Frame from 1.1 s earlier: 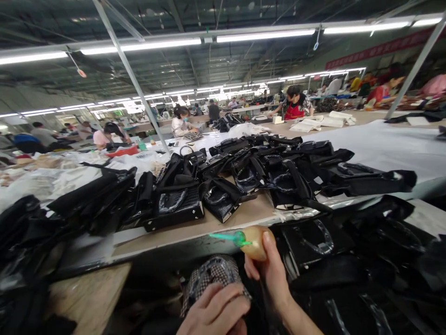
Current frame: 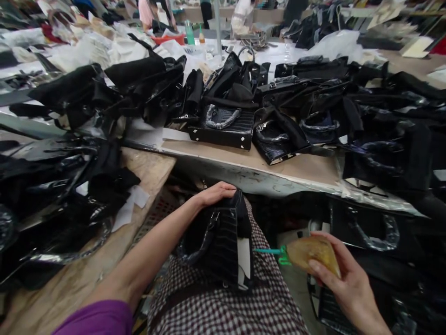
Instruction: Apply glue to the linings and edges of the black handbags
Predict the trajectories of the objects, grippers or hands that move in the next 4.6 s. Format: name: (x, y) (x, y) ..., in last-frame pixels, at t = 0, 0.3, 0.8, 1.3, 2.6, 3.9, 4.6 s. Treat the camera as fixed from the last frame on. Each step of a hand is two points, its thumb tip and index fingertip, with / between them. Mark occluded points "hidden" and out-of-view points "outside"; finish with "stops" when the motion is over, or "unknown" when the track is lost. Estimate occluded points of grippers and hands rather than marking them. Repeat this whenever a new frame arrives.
glue squeeze bottle with green nozzle: (311, 255) (303, 245) (304, 255) (304, 251) (313, 274) (307, 262) (315, 238)
black crocodile-pattern handbag: (217, 240) (217, 240) (217, 240) (219, 242) (220, 238) (224, 233) (218, 209)
right hand: (310, 258)/(315, 236) (302, 246)/(307, 228) (301, 260)/(302, 234) (302, 258)/(307, 234) (313, 274)/(309, 250) (306, 264)/(306, 241) (314, 237)/(319, 227)

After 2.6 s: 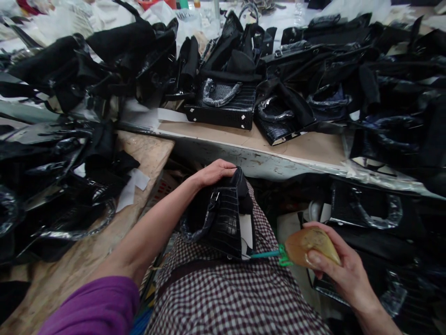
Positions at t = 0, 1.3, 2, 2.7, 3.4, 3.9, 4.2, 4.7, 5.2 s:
glue squeeze bottle with green nozzle: (309, 248) (305, 238) (314, 217) (291, 201) (291, 202) (293, 206) (293, 209) (294, 216) (292, 225)
black crocodile-pattern handbag: (220, 217) (223, 212) (217, 189) (218, 181) (218, 182) (218, 182) (218, 183) (215, 194) (213, 201)
left hand: (241, 175)/(237, 181) (245, 172)/(239, 180) (239, 183)/(240, 186) (237, 175)/(240, 180) (235, 175)/(238, 180) (235, 175)/(237, 180) (234, 176)/(237, 181) (228, 195)/(232, 198) (227, 210)/(229, 212)
right hand: (310, 248)/(308, 227) (304, 240)/(305, 219) (313, 216)/(319, 206) (289, 201)/(296, 193) (289, 202)/(293, 193) (290, 207)/(297, 197) (290, 210)/(295, 200) (292, 214)/(296, 207) (291, 221)/(294, 216)

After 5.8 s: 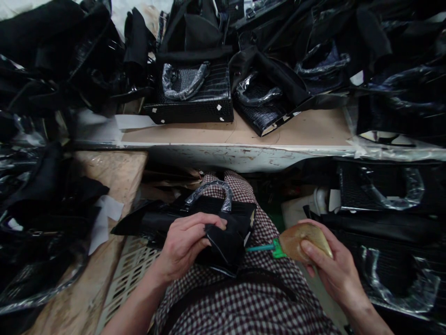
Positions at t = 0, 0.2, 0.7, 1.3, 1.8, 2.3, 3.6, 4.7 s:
glue squeeze bottle with green nozzle: (303, 244) (302, 234) (302, 247) (298, 236) (300, 238) (371, 255) (293, 198) (296, 201)
black crocodile-pattern handbag: (197, 233) (196, 232) (197, 230) (196, 226) (194, 228) (191, 226) (205, 250) (206, 259)
left hand: (215, 240)/(222, 236) (214, 238)/(221, 234) (216, 240)/(222, 236) (216, 232)/(222, 229) (214, 228)/(222, 227) (217, 209)/(210, 212) (170, 285)/(158, 260) (178, 263)/(162, 263)
right hand: (302, 241)/(302, 225) (299, 231)/(303, 220) (300, 243)/(300, 228) (295, 237)/(304, 223) (300, 239)/(307, 224) (374, 254)/(341, 233) (290, 202)/(294, 180) (298, 198)/(291, 186)

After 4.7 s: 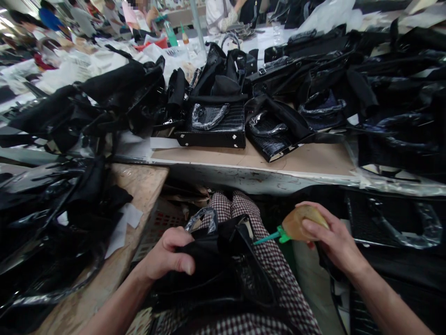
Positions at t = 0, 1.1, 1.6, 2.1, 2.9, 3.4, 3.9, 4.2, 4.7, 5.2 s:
glue squeeze bottle with green nozzle: (303, 224) (348, 252) (330, 225) (289, 195) (337, 258) (317, 249) (316, 243) (316, 250) (319, 253) (320, 278)
black crocodile-pattern handbag: (216, 270) (228, 285) (233, 260) (210, 248) (215, 254) (219, 254) (220, 255) (221, 255) (222, 252) (224, 251)
left hand: (193, 268)/(176, 269) (189, 249)/(187, 254) (242, 253)/(256, 249) (267, 251)/(281, 255) (230, 201)/(232, 204) (231, 200)/(234, 204) (233, 203)/(236, 206) (236, 205)/(238, 207) (238, 206)/(241, 207) (239, 204)/(242, 207)
right hand: (304, 221)/(298, 209) (386, 250)/(326, 244) (357, 217)/(314, 224) (310, 185)/(281, 199) (342, 258)/(333, 232) (312, 251)/(322, 230) (311, 246)/(323, 225) (312, 253)/(318, 229) (313, 258)/(322, 235) (317, 287)/(319, 256)

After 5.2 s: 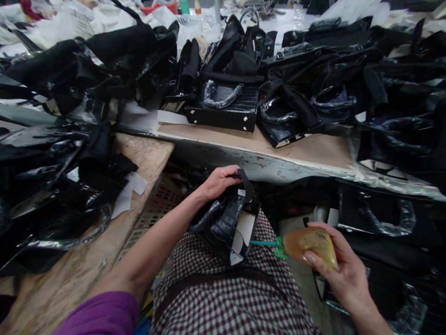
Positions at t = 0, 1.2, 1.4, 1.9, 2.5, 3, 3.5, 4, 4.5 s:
glue squeeze bottle with green nozzle: (308, 247) (308, 223) (307, 228) (311, 242) (340, 240) (326, 253) (288, 248) (273, 238) (274, 244)
black crocodile-pattern handbag: (226, 220) (227, 219) (227, 219) (227, 216) (214, 200) (185, 244) (173, 261) (169, 272) (167, 283)
left hand: (243, 181)/(245, 184) (244, 180)/(246, 183) (244, 181)/(247, 184) (245, 177)/(246, 181) (227, 187)/(235, 188) (194, 271)/(204, 262) (183, 282)/(188, 286) (179, 294)/(183, 301) (178, 306)/(182, 309)
right hand: (305, 253)/(309, 231) (305, 224)/(315, 209) (304, 230)/(312, 214) (315, 240)/(309, 224) (352, 237)/(338, 226) (333, 248)/(322, 232) (284, 250)/(290, 232) (270, 242)/(274, 223) (271, 247)/(271, 228)

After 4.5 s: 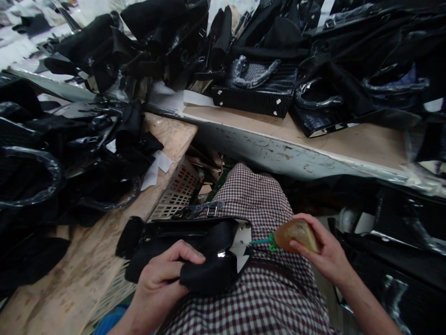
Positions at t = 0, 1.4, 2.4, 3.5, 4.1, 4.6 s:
glue squeeze bottle with green nozzle: (295, 236) (297, 232) (296, 239) (299, 257) (300, 246) (303, 250)
left hand: (200, 275)/(203, 278) (197, 279)/(201, 286) (202, 292)/(205, 294) (202, 291)/(205, 287) stops
right hand: (291, 239)/(293, 221) (295, 235)/(301, 218) (293, 241)/(298, 224) (298, 252)/(294, 238) (297, 242)/(302, 230) (301, 249)/(305, 234)

